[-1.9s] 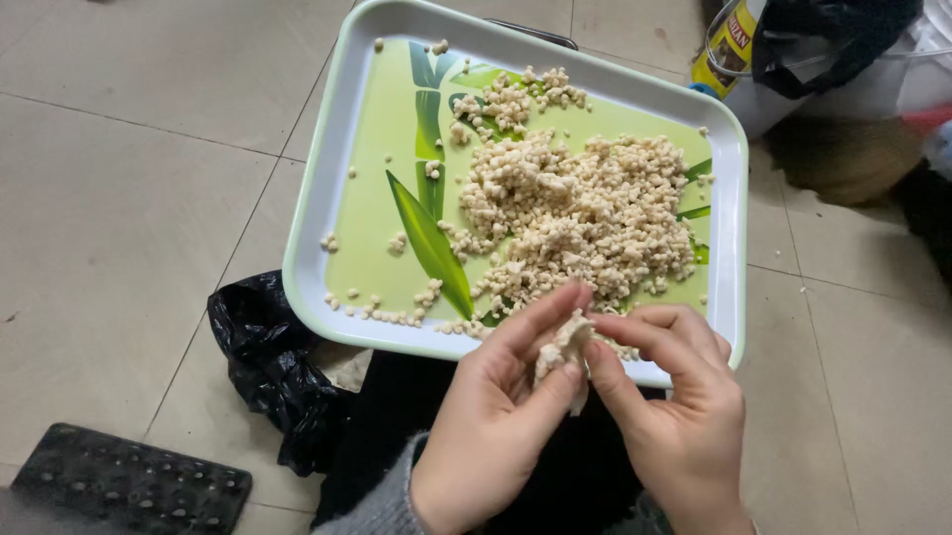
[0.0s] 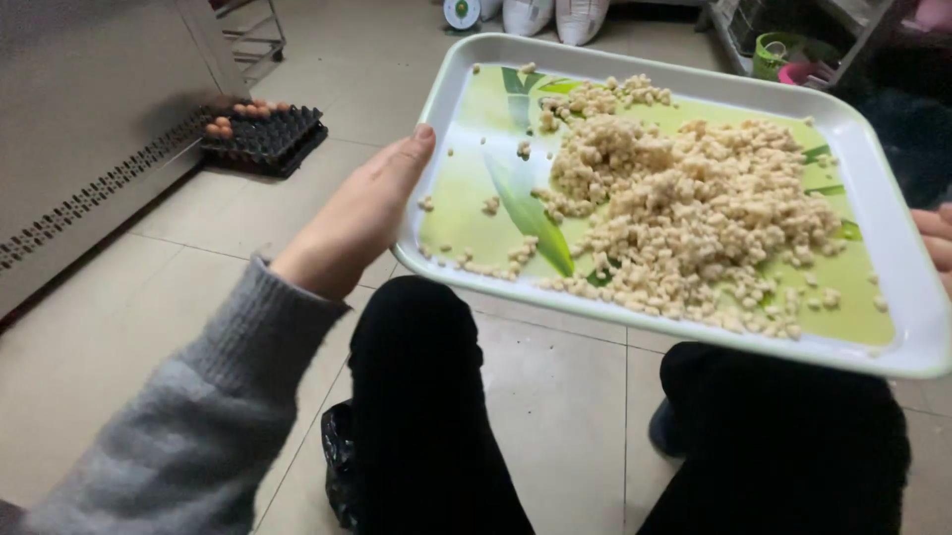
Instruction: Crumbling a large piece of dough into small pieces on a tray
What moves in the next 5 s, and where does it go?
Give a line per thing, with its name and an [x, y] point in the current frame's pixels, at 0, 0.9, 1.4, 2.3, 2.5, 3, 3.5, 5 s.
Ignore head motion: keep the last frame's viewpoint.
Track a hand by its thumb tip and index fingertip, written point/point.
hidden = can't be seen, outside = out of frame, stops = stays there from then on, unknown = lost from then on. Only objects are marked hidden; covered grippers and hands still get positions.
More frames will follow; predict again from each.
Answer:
green and white leaf-patterned tray: [662, 193] [633, 443] [621, 453] [668, 520] stops
left hand: [429, 139]/[444, 145] [509, 460]/[500, 449] [501, 465]/[496, 463] outside outside outside outside outside

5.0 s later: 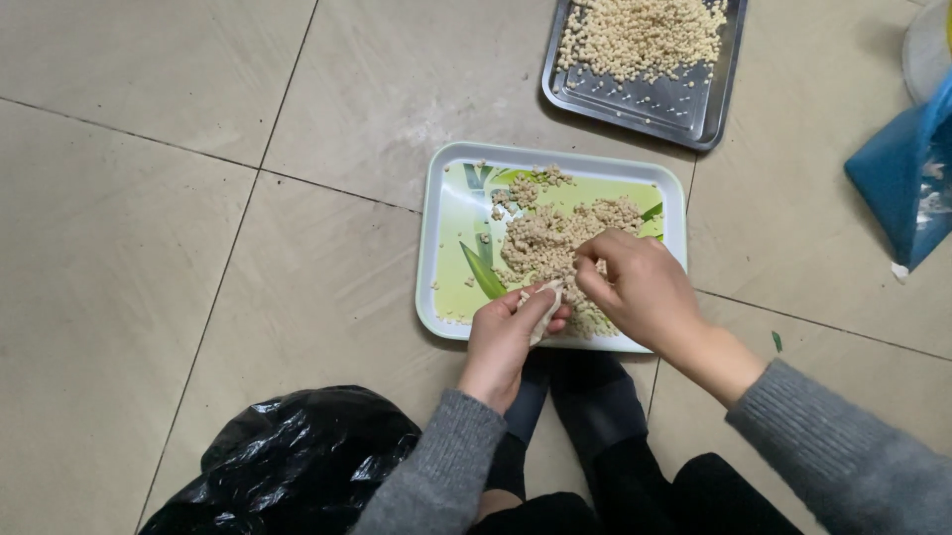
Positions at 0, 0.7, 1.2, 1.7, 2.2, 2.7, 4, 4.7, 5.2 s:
large piece of pale dough: [544, 309] [545, 307] [539, 307] [543, 312] [537, 305] [549, 308] [535, 318] [527, 307] [530, 325]
left hand: [552, 295]/[548, 286] [546, 291]/[548, 280] [538, 289]/[542, 278] [543, 292]/[549, 282] [532, 288]/[537, 275] [545, 291]/[551, 282] [535, 293]/[543, 301] [553, 295]/[555, 299] [533, 299]/[542, 311]
right hand: [577, 263]/[583, 270] [565, 283]/[571, 278] [571, 280]/[567, 253] [595, 252]/[595, 262] [567, 286]/[553, 274] [575, 268]/[580, 274] [573, 279]/[571, 275] [566, 297]/[565, 291] [584, 269]/[599, 292]

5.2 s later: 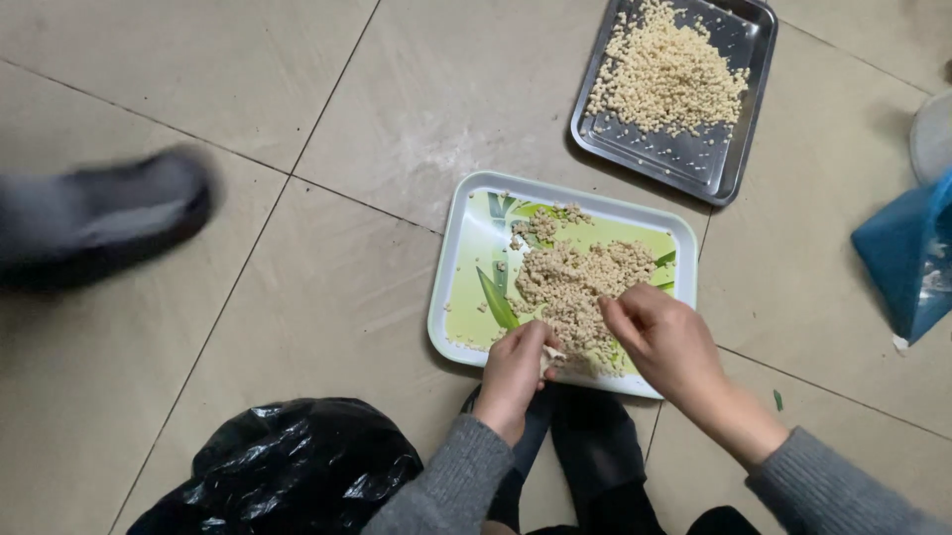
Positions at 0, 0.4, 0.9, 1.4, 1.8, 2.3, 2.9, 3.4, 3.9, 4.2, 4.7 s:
large piece of pale dough: [546, 358] [546, 359] [548, 335] [553, 346] [571, 347] [558, 350] [560, 353] [551, 344] [548, 351] [554, 349] [561, 345]
left hand: [550, 333]/[558, 345] [552, 330]/[559, 328] [571, 332]/[569, 323] [552, 325]/[556, 312] [573, 332]/[583, 321] [564, 335]/[566, 321] [570, 336]/[574, 328] [575, 340]/[574, 342] [547, 315]/[556, 330] [562, 325]/[554, 313] [569, 344]/[578, 325]
right hand: [604, 308]/[617, 332] [606, 307]/[614, 328] [591, 325]/[589, 317] [596, 326]/[593, 312] [600, 315]/[604, 315] [590, 329]/[591, 300] [612, 313]/[608, 313] [586, 341]/[582, 335] [606, 313]/[607, 314] [583, 342]/[582, 331] [603, 315]/[602, 314]

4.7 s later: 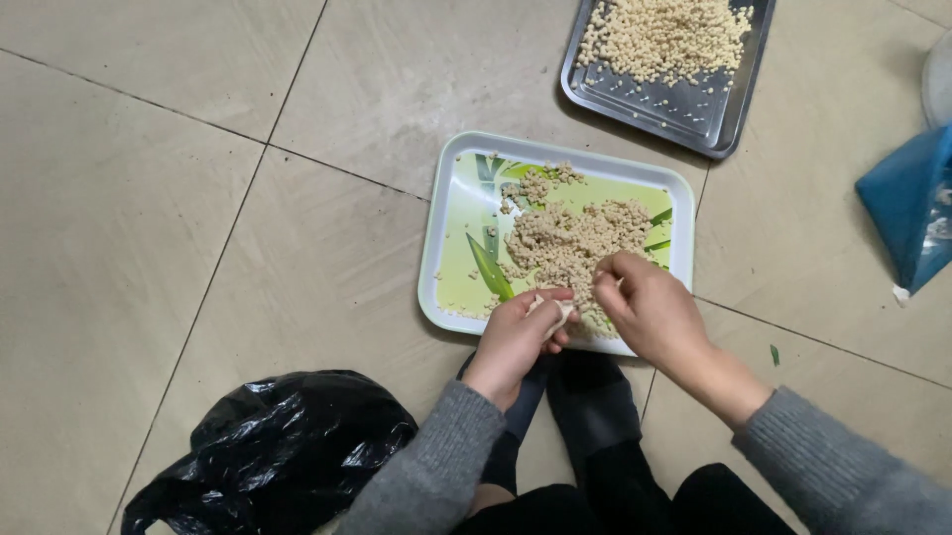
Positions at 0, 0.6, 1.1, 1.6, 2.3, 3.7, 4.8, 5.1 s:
large piece of pale dough: [555, 314] [550, 327] [557, 336] [528, 306] [540, 320] [551, 318] [554, 316] [562, 317]
left hand: [562, 313]/[571, 294] [565, 306]/[569, 314] [564, 309]/[575, 325] [557, 295]/[533, 281] [570, 305]/[567, 310] [553, 316]/[563, 292] [559, 314]/[564, 291] [565, 321]/[574, 293]
right hand: [596, 282]/[596, 281] [576, 312]/[565, 298] [573, 313]/[579, 312] [577, 303]/[574, 293] [575, 310]/[574, 304] [627, 269]/[619, 287] [578, 315]/[573, 307] [583, 313]/[588, 309]

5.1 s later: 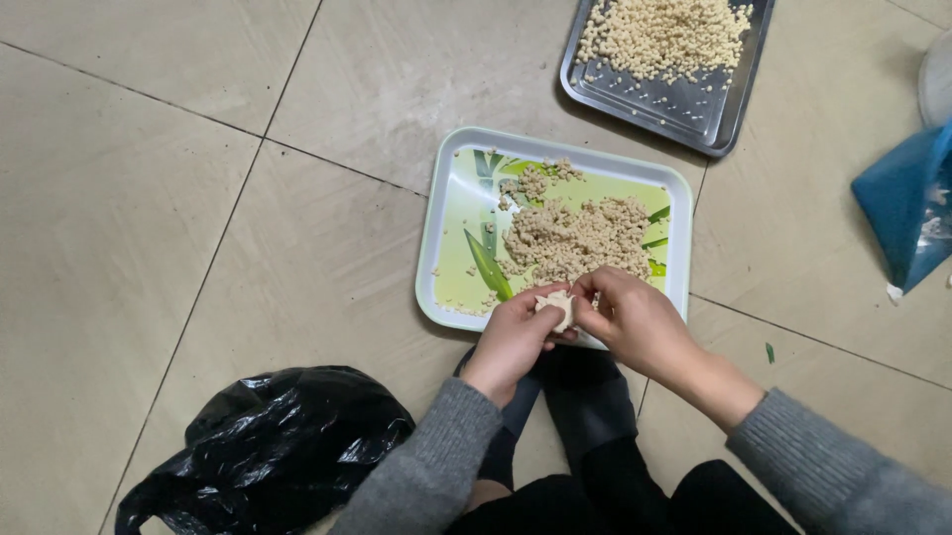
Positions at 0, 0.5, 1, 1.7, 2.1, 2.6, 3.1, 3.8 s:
large piece of pale dough: [555, 311] [547, 325] [549, 335] [542, 324] [547, 308] [551, 319] [545, 332] [542, 328]
left hand: [558, 315]/[567, 287] [563, 302]/[572, 305] [562, 307]/[568, 322] [551, 293]/[558, 297] [556, 312]/[550, 285] [556, 311]/[554, 298] [569, 306]/[564, 307] [546, 285]/[543, 304]
right hand: [575, 307]/[581, 303] [581, 296]/[578, 289] [574, 305]/[580, 304] [590, 285]/[589, 287] [573, 320]/[572, 312] [596, 287]/[585, 278] [580, 308]/[576, 301] [594, 283]/[597, 272]

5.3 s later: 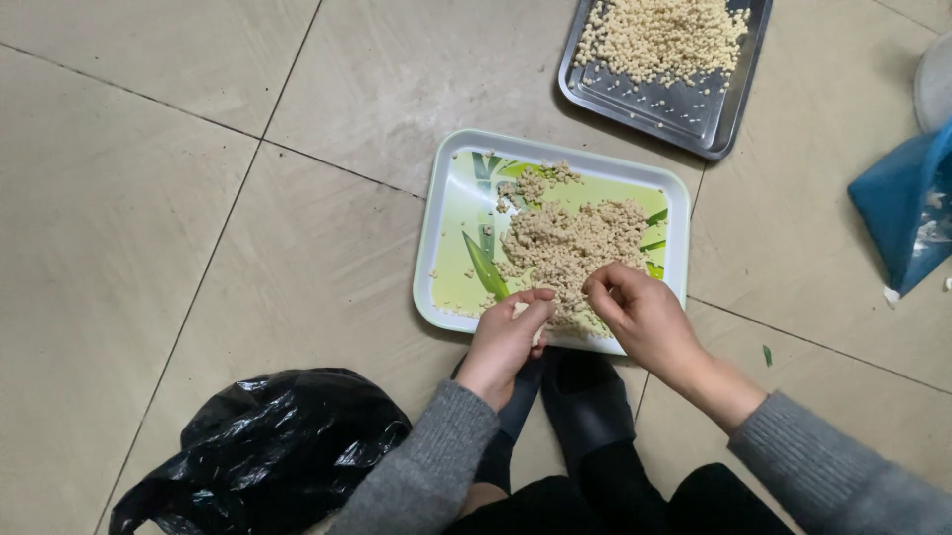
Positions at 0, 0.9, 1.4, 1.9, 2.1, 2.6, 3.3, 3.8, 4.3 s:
large piece of pale dough: [533, 322] [551, 340] [531, 328] [537, 331] [546, 337] [536, 327] [545, 325] [537, 325] [553, 326]
left hand: [551, 309]/[552, 296] [563, 310]/[566, 325] [542, 288]/[547, 302] [566, 305]/[558, 306] [568, 307]/[563, 319] [543, 302]/[527, 291] [567, 320]/[562, 304] [553, 308]/[547, 301] [552, 294]/[552, 300]
right hand: [591, 290]/[587, 295] [568, 317]/[570, 317] [573, 306]/[575, 304] [573, 310]/[569, 305] [573, 309]/[575, 308] [586, 296]/[589, 286] [572, 318]/[584, 327] [580, 305]/[578, 277] [564, 330]/[562, 305]

